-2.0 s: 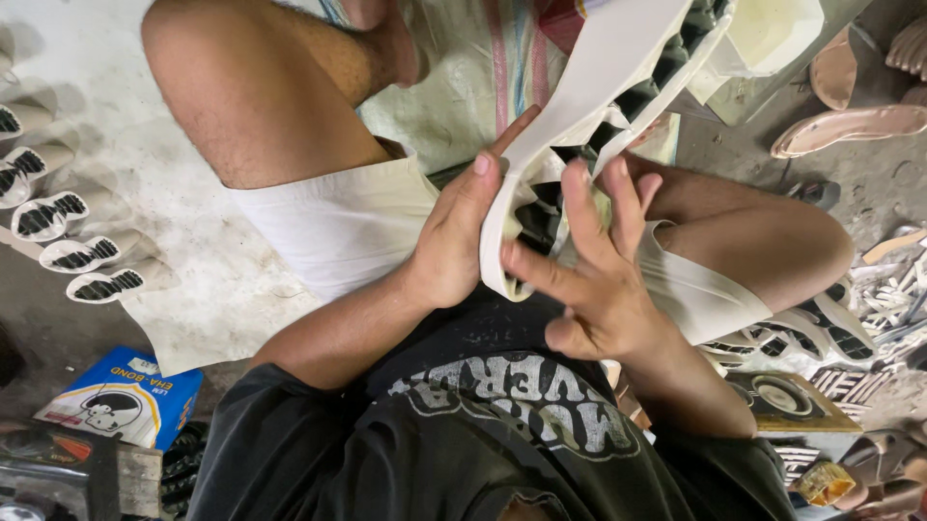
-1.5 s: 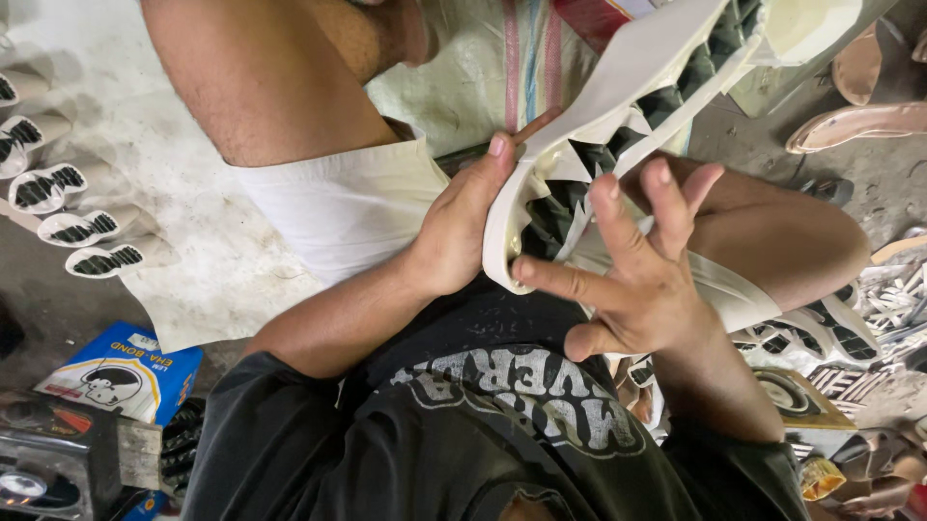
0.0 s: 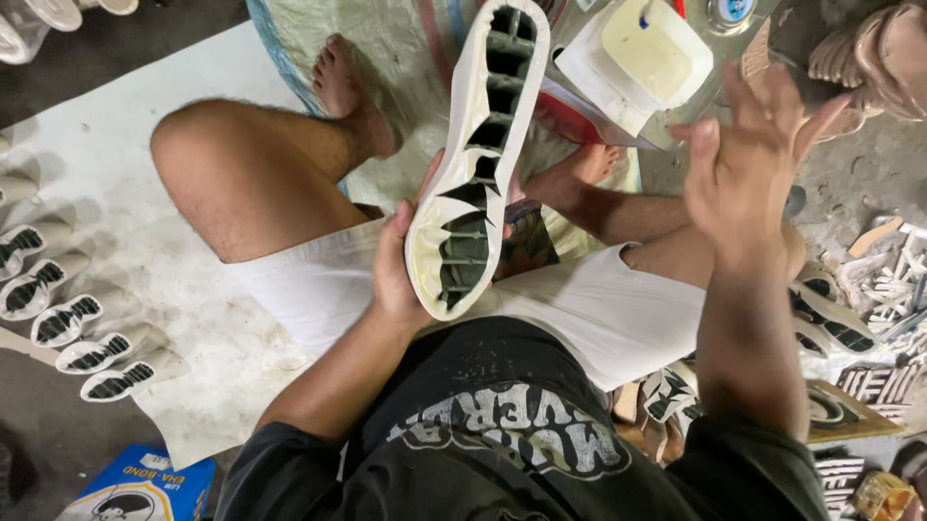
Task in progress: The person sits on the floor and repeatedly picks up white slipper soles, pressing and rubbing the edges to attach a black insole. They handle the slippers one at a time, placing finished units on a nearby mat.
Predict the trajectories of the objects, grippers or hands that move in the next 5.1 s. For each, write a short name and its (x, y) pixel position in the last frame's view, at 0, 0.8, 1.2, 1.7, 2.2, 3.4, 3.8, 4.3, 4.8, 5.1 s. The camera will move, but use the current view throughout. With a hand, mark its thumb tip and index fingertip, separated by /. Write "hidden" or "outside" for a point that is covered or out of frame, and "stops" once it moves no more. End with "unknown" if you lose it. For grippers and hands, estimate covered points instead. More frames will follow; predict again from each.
white wedge sole with black ribbed core: (478, 159) (488, 139) (493, 142) (498, 165) (565, 203) outside outside outside (45, 437) (45, 437)
left hand: (399, 201)/(458, 154) (417, 197)/(432, 123) (418, 194)/(431, 124) (527, 236)/(478, 141) (433, 299)/(453, 216) (186, 303)/(196, 312) (201, 295)/(210, 302) (196, 299)/(203, 306) (258, 287)/(245, 296) (213, 289)/(221, 281)
right hand: (698, 119)/(675, 139) (516, 335)/(483, 234) (505, 339)/(480, 217) (588, 305)/(783, 158) (745, 245)/(796, 55) (184, 170)/(101, 106) (288, 277)/(276, 245) (293, 283)/(278, 236) (292, 287)/(283, 237) (324, 292)/(324, 259)

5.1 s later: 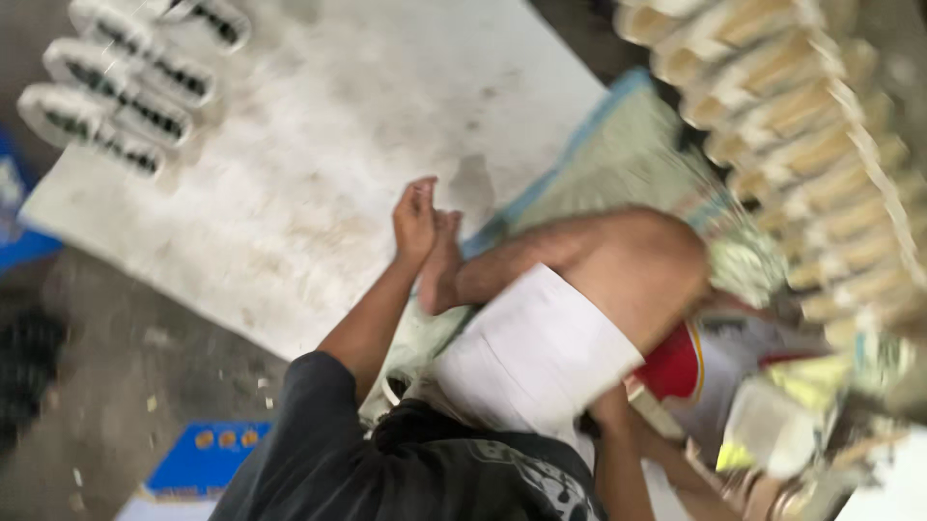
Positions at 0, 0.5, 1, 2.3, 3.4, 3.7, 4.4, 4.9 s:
white wedge sole with black ribbed core: hidden hidden hidden outside (757, 507) (756, 516) outside outside
left hand: (429, 181)/(435, 175) (713, 401)/(715, 357) outside outside (704, 411)/(718, 426) (731, 465)/(711, 439) (732, 516)/(804, 456) (724, 510)/(782, 456)
right hand: (582, 341)/(608, 317) (735, 496)/(774, 477) outside outside outside outside (884, 508)/(885, 488) outside/(923, 520)

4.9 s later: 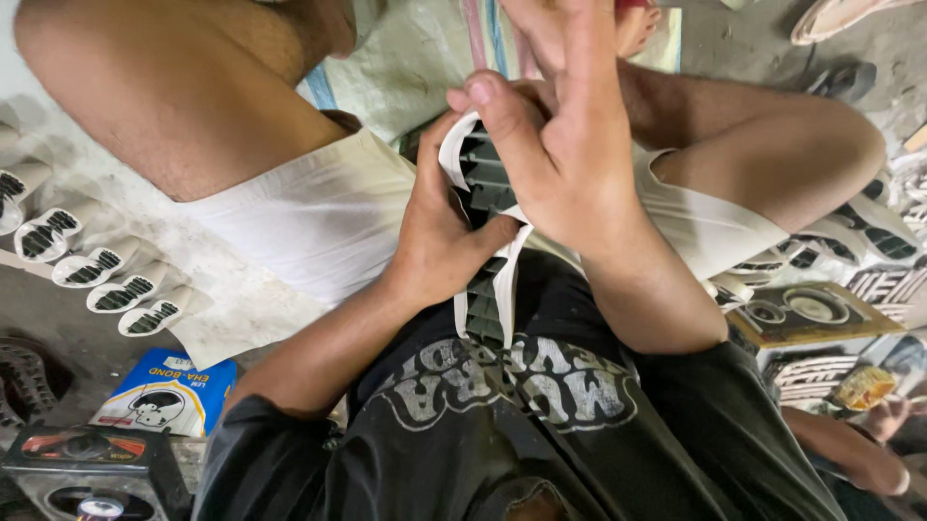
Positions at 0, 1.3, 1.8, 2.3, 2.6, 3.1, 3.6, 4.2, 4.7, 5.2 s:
white wedge sole with black ribbed core: (488, 217) (518, 180) (531, 221) (474, 178) (464, 172) (499, 200) (504, 217) (502, 235) (509, 233) (478, 148)
left hand: (518, 214)/(473, 97) (522, 234)/(519, 224) (518, 198)/(510, 103) (398, 123)/(498, 131) (380, 102)/(487, 118) (418, 139)/(505, 140) (432, 165)/(511, 178) (442, 180)/(523, 158) (454, 178)/(525, 136) (409, 115)/(484, 112)
right hand: (501, 75)/outside (551, 20)/outside (597, 52)/outside outside outside (743, 67)/outside (572, 204)/(517, 87) (560, 256)/(499, 154) (573, 278)/(520, 159) outside

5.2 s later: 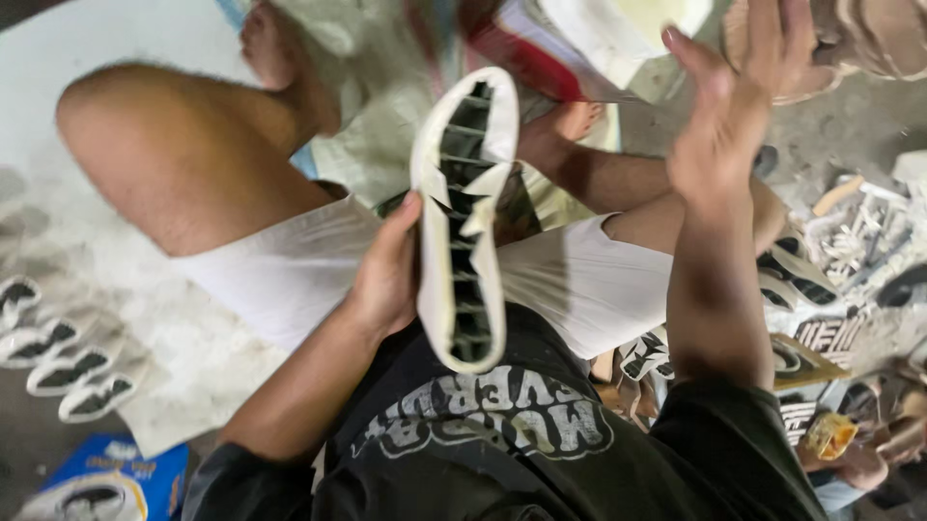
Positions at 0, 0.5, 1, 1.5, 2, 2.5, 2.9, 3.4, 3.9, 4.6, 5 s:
white wedge sole with black ribbed core: (463, 217) (462, 205) (493, 226) (489, 208) (463, 167) (462, 170) (472, 177) (488, 186) (405, 162) (430, 196) (472, 238)
left hand: (410, 190)/(468, 189) (415, 194)/(456, 182) (456, 241)/(477, 191) (449, 225)/(471, 174) (420, 190)/(449, 158) (423, 203)/(434, 160) (439, 211)/(448, 159) (449, 211)/(468, 165) (424, 205)/(366, 120) (335, 103)/(410, 92) (371, 141)/(464, 126)
right hand: (712, 75)/(660, 51) (697, 91)/(674, 109) (558, 292)/(483, 217) (556, 342)/(489, 258) (691, 26)/(668, 21) (766, 191)/(736, 126) (532, 355)/(473, 271) (539, 364)/(488, 274) (681, 99)/(637, 73) (727, 228)/(648, 134) (575, 293)/(519, 153)

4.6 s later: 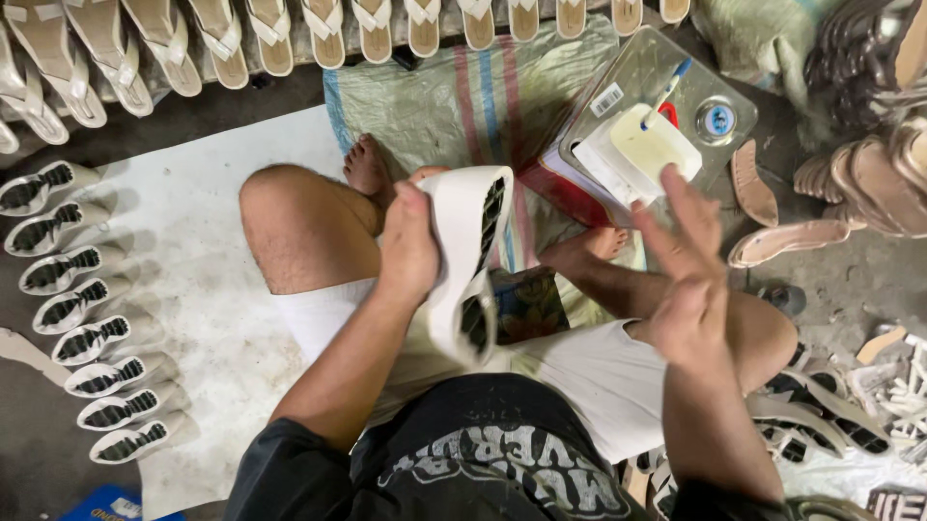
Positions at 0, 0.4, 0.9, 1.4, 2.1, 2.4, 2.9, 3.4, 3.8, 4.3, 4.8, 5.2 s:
white wedge sole with black ribbed core: (466, 258) (498, 288) (503, 303) (508, 308) (485, 280) (479, 296) (507, 328) (512, 303) (506, 284) (499, 328) (470, 263) (483, 245)
left hand: (404, 189)/(456, 183) (430, 213)/(495, 207) (443, 212)/(515, 220) (459, 205)/(525, 224) (472, 231)/(511, 256) (463, 252)/(483, 235) (498, 292)/(501, 241) (494, 278)/(474, 225) (492, 272)/(458, 210) (482, 297)/(472, 237) (443, 239)/(455, 222) (446, 247)/(475, 216)
right hand: (691, 283)/(632, 216) (572, 321)/(532, 223) (532, 335)/(509, 239) (548, 351)/(509, 248) (671, 136)/(660, 134) (664, 199)/(656, 205) (582, 319)/(540, 248) (549, 383)/(514, 313) (547, 398)/(513, 323) (561, 336)/(532, 239) (565, 288)/(529, 262) (663, 150)/(659, 155)

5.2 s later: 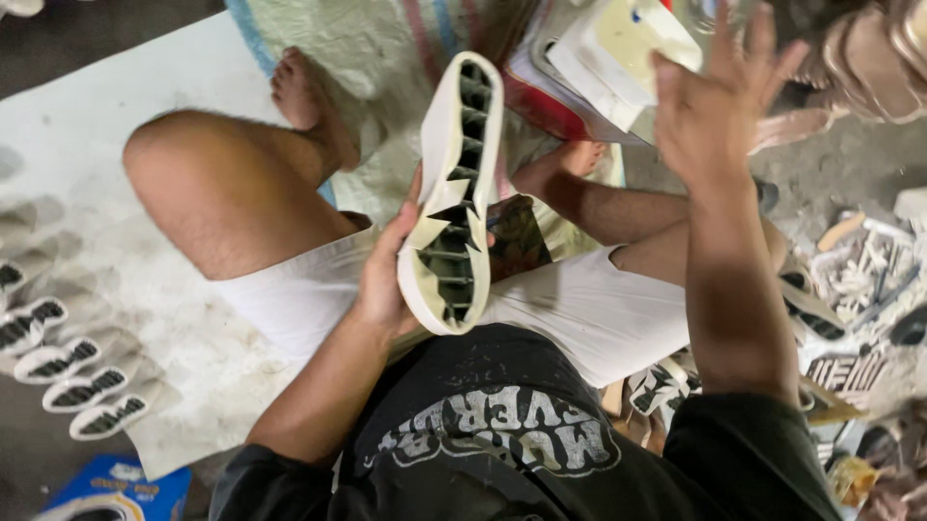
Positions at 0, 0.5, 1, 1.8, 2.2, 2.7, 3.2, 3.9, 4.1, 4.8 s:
white wedge sole with black ribbed core: (453, 195) (487, 203) (492, 207) (493, 202) (447, 188) (459, 179) (499, 178) (544, 200) (551, 209) (538, 201)
left hand: (410, 200)/(444, 160) (450, 243)/(440, 168) (454, 248)/(449, 170) (455, 236)/(442, 163) (396, 203)/(439, 184) (385, 199)/(439, 164) (425, 223)/(462, 171) (462, 217)/(511, 187) (469, 212)/(522, 193) (449, 201)/(522, 204)
right hand: (659, 73)/(653, 80) (544, 315)/(502, 240) (527, 342)/(490, 267) (541, 385)/(484, 300) (667, 87)/(629, 70) (672, 150)/(651, 150) (509, 345)/(465, 264) (525, 368)/(488, 283) (536, 390)/(482, 312) (571, 378)/(512, 304)

